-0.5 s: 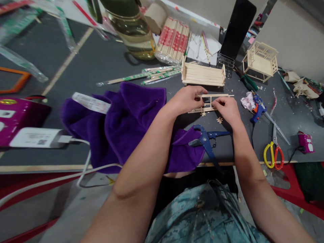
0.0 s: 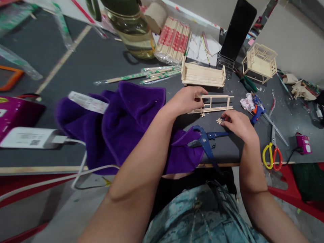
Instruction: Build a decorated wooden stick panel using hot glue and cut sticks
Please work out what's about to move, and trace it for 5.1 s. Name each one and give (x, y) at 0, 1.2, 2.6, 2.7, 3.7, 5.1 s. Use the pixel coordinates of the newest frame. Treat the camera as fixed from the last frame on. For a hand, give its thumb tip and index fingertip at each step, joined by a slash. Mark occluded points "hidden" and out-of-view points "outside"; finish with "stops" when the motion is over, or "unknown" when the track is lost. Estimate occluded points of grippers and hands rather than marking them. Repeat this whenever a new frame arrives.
small wooden flower ornament: (219, 122) (214, 106) (216, 105) (216, 105) (215, 105) (213, 105)
right hand: (224, 122)/(221, 120) (216, 106)/(216, 106) stops

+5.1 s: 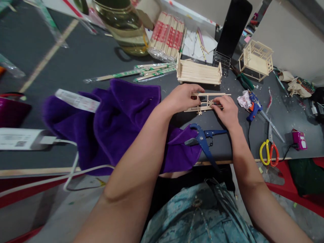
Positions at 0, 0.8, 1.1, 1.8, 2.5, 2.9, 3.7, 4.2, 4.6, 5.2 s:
small wooden flower ornament: (210, 103) (210, 103) (210, 103) (210, 103) (210, 103) (210, 103) (210, 104) (214, 104) (214, 116) (213, 117)
right hand: (211, 104)/(212, 104) (212, 104)/(212, 104) (212, 104)/(212, 104) (212, 104)/(212, 104) (212, 103)/(212, 104) (212, 104)/(212, 104) (212, 104)/(212, 104) (215, 103)/(215, 104) (217, 116)/(215, 114) (210, 107)/(208, 107)

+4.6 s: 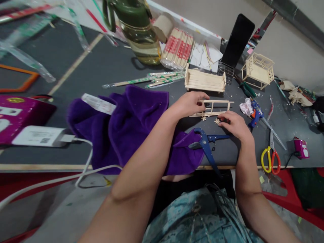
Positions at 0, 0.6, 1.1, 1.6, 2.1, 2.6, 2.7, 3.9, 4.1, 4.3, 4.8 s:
right hand: (220, 122)/(218, 120) (213, 112)/(212, 112) (212, 111)/(210, 113) (212, 110)/(211, 114) (213, 110)/(211, 114) (213, 110)/(211, 114) (213, 111)/(212, 114) (212, 111)/(211, 114) (213, 111)/(211, 114) (213, 111)/(211, 115) (217, 110)/(217, 113)

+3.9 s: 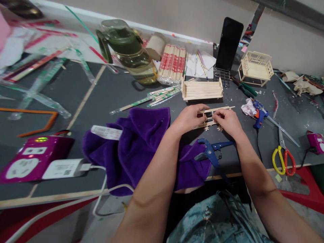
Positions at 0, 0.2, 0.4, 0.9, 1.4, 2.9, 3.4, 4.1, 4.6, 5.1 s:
blue hot glue gun: (260, 113) (260, 113) (260, 113) (260, 113) (260, 113) (260, 113) (260, 113) (260, 113) (260, 111) (271, 109)
right hand: (214, 117)/(213, 120) (215, 117)/(213, 120) (215, 117)/(214, 121) (219, 115)/(219, 118) (219, 116)/(218, 118) (211, 117)/(208, 120) (210, 117)/(207, 120) (210, 118)/(208, 118) (257, 116)/(262, 117) (264, 114)/(267, 116)

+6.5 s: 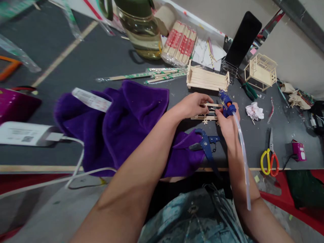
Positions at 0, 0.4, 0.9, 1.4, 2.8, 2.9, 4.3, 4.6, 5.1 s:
blue hot glue gun: (227, 105) (225, 105) (232, 104) (244, 108) (240, 118) (240, 118) (241, 119) (241, 119) (271, 121)
short cut wooden stick: hidden hidden hidden (223, 105) (219, 96) (219, 96) (219, 97) (219, 97) (215, 92)
left hand: (209, 111)/(213, 106) (209, 111)/(214, 107) (207, 107)/(212, 103) (223, 105)/(223, 103) (217, 97)/(220, 95) (217, 97)/(220, 95) (218, 97)/(219, 97) (218, 98)/(220, 97) (219, 97)/(214, 95)
right hand: (218, 110)/(224, 109) (217, 111)/(222, 109) (218, 109)/(224, 109) (226, 105)/(231, 105) (224, 123)/(226, 127) (224, 123)/(227, 127) (224, 123)/(226, 127) (225, 122)/(227, 127) (269, 120)/(268, 120)

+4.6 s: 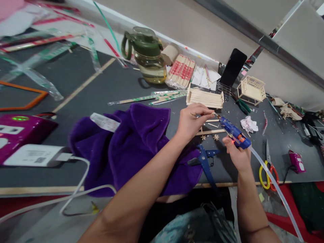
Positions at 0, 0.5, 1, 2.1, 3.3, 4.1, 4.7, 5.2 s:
small wooden flower ornament: (216, 137) (216, 137) (216, 137) (197, 128) stops
blue hot glue gun: (235, 133) (265, 132) hidden (253, 134) stops
left hand: (214, 114)/(215, 114) (214, 114)/(210, 112) (214, 120)/(212, 118) (196, 120)/(198, 121) stops
right hand: (221, 137)/(223, 141) (263, 131)/(263, 132) unknown

